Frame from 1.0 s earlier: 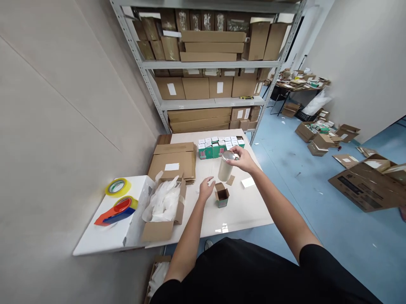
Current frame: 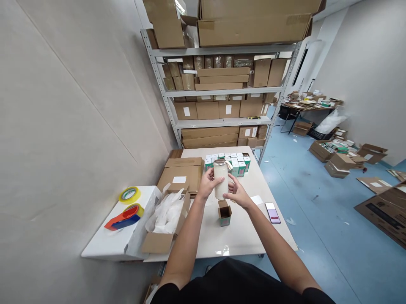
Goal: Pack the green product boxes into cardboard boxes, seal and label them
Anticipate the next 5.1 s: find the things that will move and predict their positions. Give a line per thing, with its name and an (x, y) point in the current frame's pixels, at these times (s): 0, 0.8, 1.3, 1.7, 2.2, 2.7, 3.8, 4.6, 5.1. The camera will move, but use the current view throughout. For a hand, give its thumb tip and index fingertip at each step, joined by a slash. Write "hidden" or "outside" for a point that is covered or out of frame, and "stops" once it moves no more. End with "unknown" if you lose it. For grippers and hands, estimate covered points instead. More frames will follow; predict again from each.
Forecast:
left hand: (224, 177)/(220, 168) (228, 173)/(209, 155) (228, 170)/(207, 155) (227, 169)/(208, 155) (227, 171)/(211, 157) (224, 171)/(208, 157) (226, 170)/(209, 158) (227, 174)/(210, 159) (226, 174)/(211, 160)
right hand: (224, 195)/(226, 173) (224, 195)/(233, 169) (225, 192)/(234, 168) (225, 191)/(236, 168) (223, 192)/(237, 169) (222, 193)/(234, 170) stops

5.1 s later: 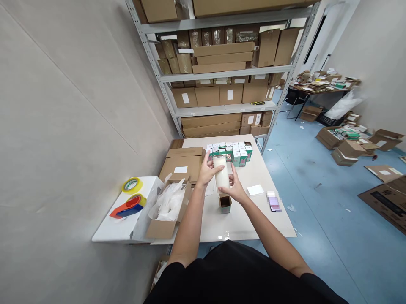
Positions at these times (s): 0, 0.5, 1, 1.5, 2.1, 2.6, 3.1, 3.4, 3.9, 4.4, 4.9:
cream bottle with metal lid: (221, 173) (222, 175) (223, 174) (224, 181) (223, 192) (227, 199) (224, 201) hidden hidden hidden hidden
small green and white product box: (225, 203) (225, 203) (225, 203) (225, 203) (226, 205) (226, 203) (225, 203) (224, 202) (224, 203) (225, 202) (216, 188)
left hand: (223, 166)/(209, 151) (222, 167)/(208, 152) (223, 168)/(210, 153) (225, 173)/(220, 172) (224, 186)/(218, 178) (227, 204)/(226, 192) (218, 199)/(218, 196) (224, 202)/(222, 194) (220, 206)/(224, 200) (222, 207)/(225, 202) (213, 193)/(216, 183)
right hand: (219, 188)/(233, 164) (220, 188)/(232, 164) (221, 186)/(233, 164) (222, 192)/(230, 174) (233, 199)/(235, 195) unknown

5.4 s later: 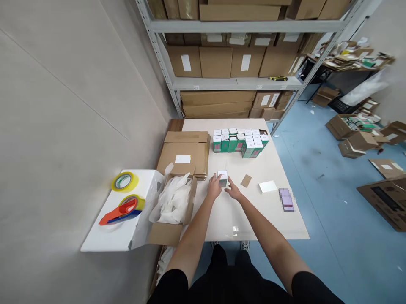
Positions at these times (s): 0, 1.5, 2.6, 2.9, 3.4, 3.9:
orange and blue tape dispenser: (123, 210) (123, 210) (149, 201) (210, 194) (265, 202) (285, 218)
left hand: (220, 186)/(221, 175) (146, 225)/(141, 215) (80, 264)/(64, 261) (151, 216)/(141, 209) (225, 191)/(220, 182) (242, 195)/(239, 187)
right hand: (226, 190)/(227, 176) (177, 216)/(171, 202) (158, 211)/(156, 209) (214, 203)/(212, 200) (267, 210)/(264, 209) (284, 225)/(281, 220)

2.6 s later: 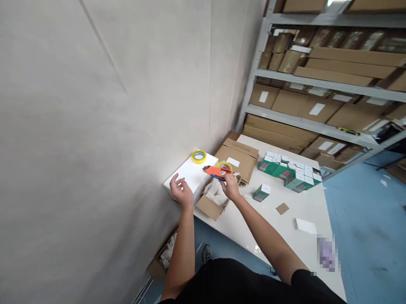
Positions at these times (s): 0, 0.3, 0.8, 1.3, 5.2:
orange and blue tape dispenser: (218, 171) (261, 189) (299, 230) (313, 265) hidden
brown cardboard carton with white label: (236, 159) (236, 159) (236, 159) (236, 159) (251, 139)
left hand: (182, 182)/(178, 175) (225, 178)/(222, 170) (278, 192)/(275, 183) (288, 207)/(285, 199) (232, 146)/(233, 144)
right hand: (221, 181)/(220, 179) (263, 198)/(261, 196) (303, 240)/(301, 238) (316, 274)/(313, 267) (265, 148)/(266, 147)

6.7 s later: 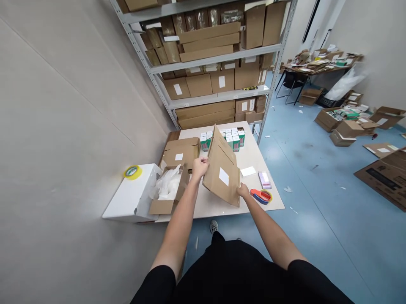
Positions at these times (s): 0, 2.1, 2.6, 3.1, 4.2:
brown cardboard carton with white label: (222, 169) (213, 179) stops
right hand: (237, 186)/(238, 184) (243, 168)/(242, 160) unknown

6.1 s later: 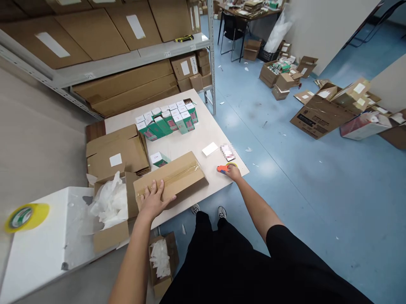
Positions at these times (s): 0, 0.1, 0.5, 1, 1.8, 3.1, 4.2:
orange and blue tape dispenser: hidden (226, 168) (228, 169) (218, 169) (53, 290) outside outside
left hand: (175, 196)/(161, 182) (174, 195)/(162, 182) (177, 197)/(162, 181) (179, 196)/(167, 180) (175, 193)/(160, 176) (109, 176)/(121, 168) (118, 198)/(123, 199)

